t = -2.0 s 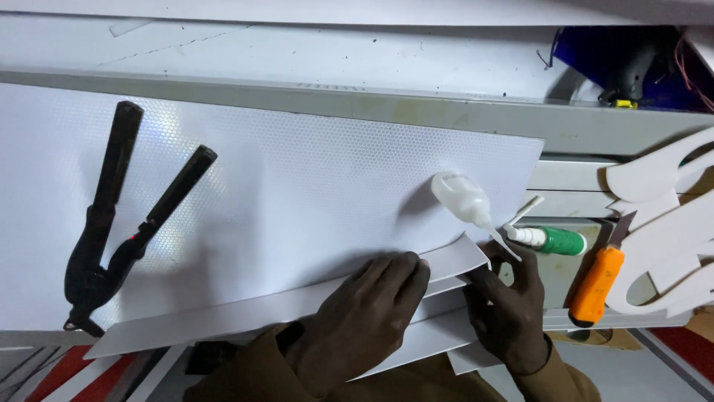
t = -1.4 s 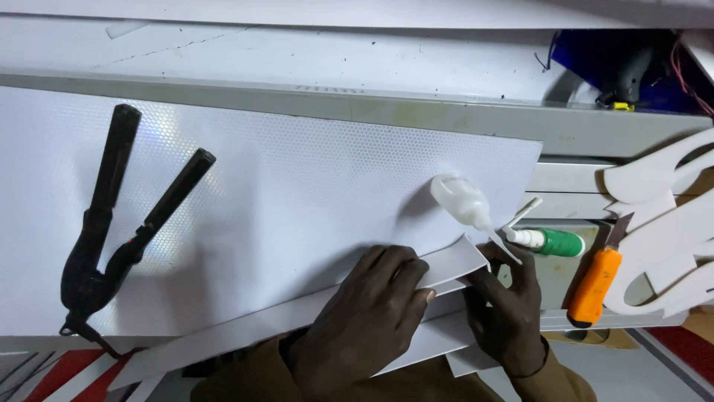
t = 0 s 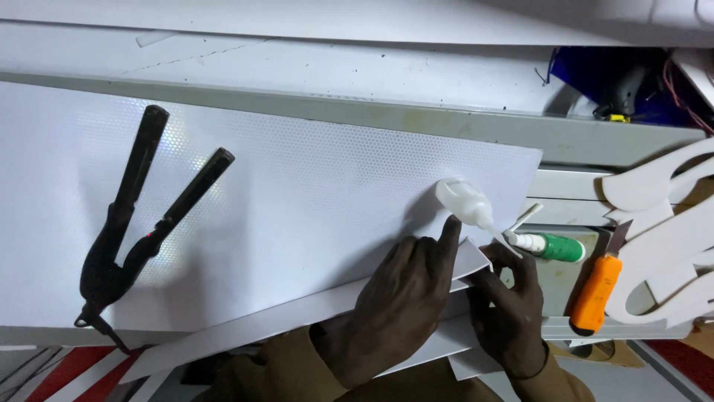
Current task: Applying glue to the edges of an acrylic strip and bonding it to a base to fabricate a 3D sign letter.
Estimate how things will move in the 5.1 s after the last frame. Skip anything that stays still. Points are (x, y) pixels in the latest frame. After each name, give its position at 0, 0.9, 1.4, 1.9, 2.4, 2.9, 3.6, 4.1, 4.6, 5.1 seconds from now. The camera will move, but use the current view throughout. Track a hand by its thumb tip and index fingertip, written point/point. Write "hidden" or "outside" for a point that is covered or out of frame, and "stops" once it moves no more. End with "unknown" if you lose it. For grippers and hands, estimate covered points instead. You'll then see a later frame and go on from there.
white U-shaped sign letter with side strip: (446, 304) (453, 310) (435, 323) (408, 334) (377, 373) (397, 333) (399, 352) (390, 358) (410, 333) (407, 319)
translucent white glue bottle: (466, 204) (466, 204) (466, 204) (466, 204) (466, 204) (483, 180) (503, 193) (508, 231) (498, 305) (421, 279)
left hand: (429, 276)/(456, 223) (432, 279)/(459, 238) (438, 305)/(432, 256) (406, 299)/(383, 271) (331, 337)/(318, 304) (356, 320)/(346, 285) (355, 329)/(364, 315) (343, 343)/(358, 318) (360, 315)/(375, 300) (364, 305)/(379, 274)
right hand: (484, 277)/(467, 261) (481, 270)/(470, 269) (476, 272)/(470, 261) (488, 302)/(495, 286) (437, 314)/(454, 307) (457, 184)/(512, 154) (473, 198)/(512, 191) (470, 243)/(523, 207) (462, 345)/(499, 314) (394, 318)/(393, 290)

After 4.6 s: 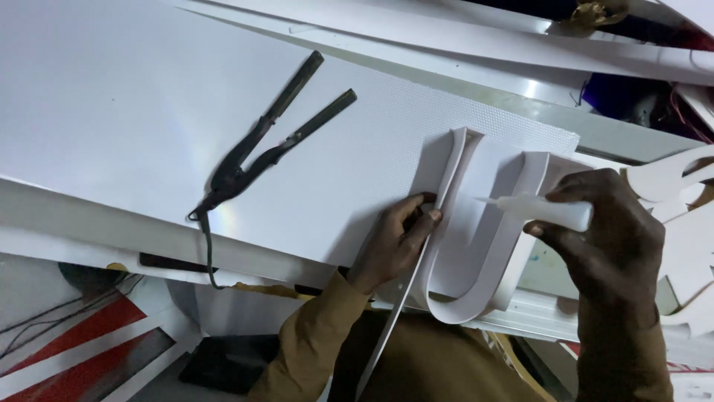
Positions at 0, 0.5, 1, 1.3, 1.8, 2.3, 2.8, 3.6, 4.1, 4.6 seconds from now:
white U-shaped sign letter with side strip: (474, 237) (470, 231) (468, 233) (468, 232) (468, 233) (478, 230) (479, 222) (473, 220) (476, 248) (489, 245)
translucent white glue bottle: (549, 212) (485, 199) (472, 200) (473, 196) (480, 188) (582, 184) (527, 206) (524, 197) (428, 179) (401, 178)
left hand: (439, 211)/(442, 218) (439, 210)/(447, 202) (434, 210)/(448, 201) (435, 209)/(448, 204) (436, 211)/(445, 202) (443, 211)/(449, 201) (451, 206)/(449, 200) (447, 212)/(437, 214) (446, 218)/(446, 209) (448, 222)/(447, 210)
right hand: (524, 226)/(555, 199) (467, 212)/(472, 184) (467, 202)/(459, 183) (469, 196)/(463, 180) (466, 192)/(470, 173) (551, 197)/(604, 175) (507, 199)/(538, 189) (501, 197)/(528, 177) (423, 192)/(415, 165) (567, 219)/(579, 212)

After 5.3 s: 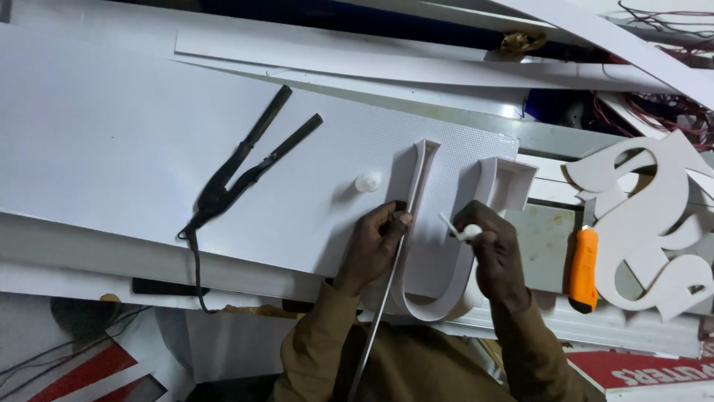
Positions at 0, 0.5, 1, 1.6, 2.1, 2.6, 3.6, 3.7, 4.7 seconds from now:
white U-shaped sign letter with side strip: (446, 240) (438, 238) (448, 236) (440, 241) (428, 238) (423, 241) (438, 258) (435, 251) (439, 244)
translucent white glue bottle: (367, 182) (367, 182) (367, 182) (367, 182) (367, 182) (367, 182) (456, 234) (461, 250) (431, 218)
green spray bottle with white nozzle: (473, 233) (449, 198) (518, 224) (530, 214) stops
left hand: (410, 213)/(411, 205) (412, 210)/(414, 203) (412, 216)/(411, 209) (413, 218)/(412, 207) (403, 242)/(403, 227) (397, 247)/(395, 233) (399, 248)/(403, 235) (399, 250)/(402, 238) (394, 243)/(404, 234)
right hand: (491, 232)/(454, 233) (449, 181)/(437, 212) (535, 227)/(522, 213) (465, 223)/(458, 210) (424, 205)/(405, 191) (420, 208)/(406, 189) (463, 236)/(476, 181) (448, 268)/(471, 197) (418, 234)/(417, 202)

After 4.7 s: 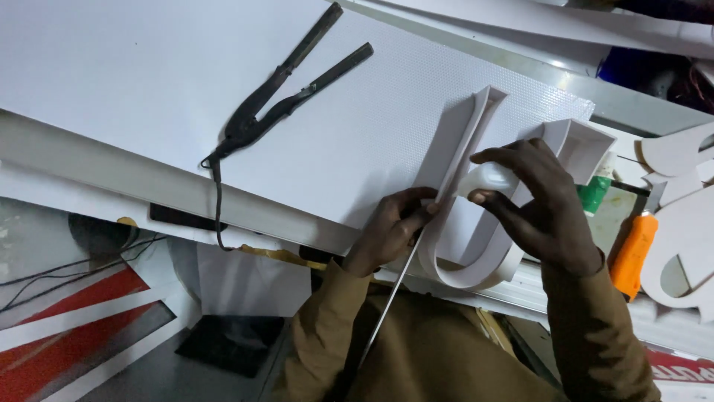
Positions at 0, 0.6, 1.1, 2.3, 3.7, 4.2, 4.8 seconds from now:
white U-shaped sign letter with side strip: (485, 212) (484, 211) (483, 206) (478, 209) (493, 214) (495, 219) (484, 230)
translucent white glue bottle: (489, 181) (473, 185) (461, 205) (478, 188) (408, 140) stops
green spray bottle with white nozzle: (595, 191) (595, 191) (595, 191) (595, 191) (595, 191) (600, 188) (517, 262)
right hand: (474, 196)/(478, 160) (462, 198)/(465, 170) (449, 213)/(449, 195) (489, 186)/(472, 178) (444, 182)/(447, 122) (586, 192)/(615, 164) (555, 236)/(500, 232)

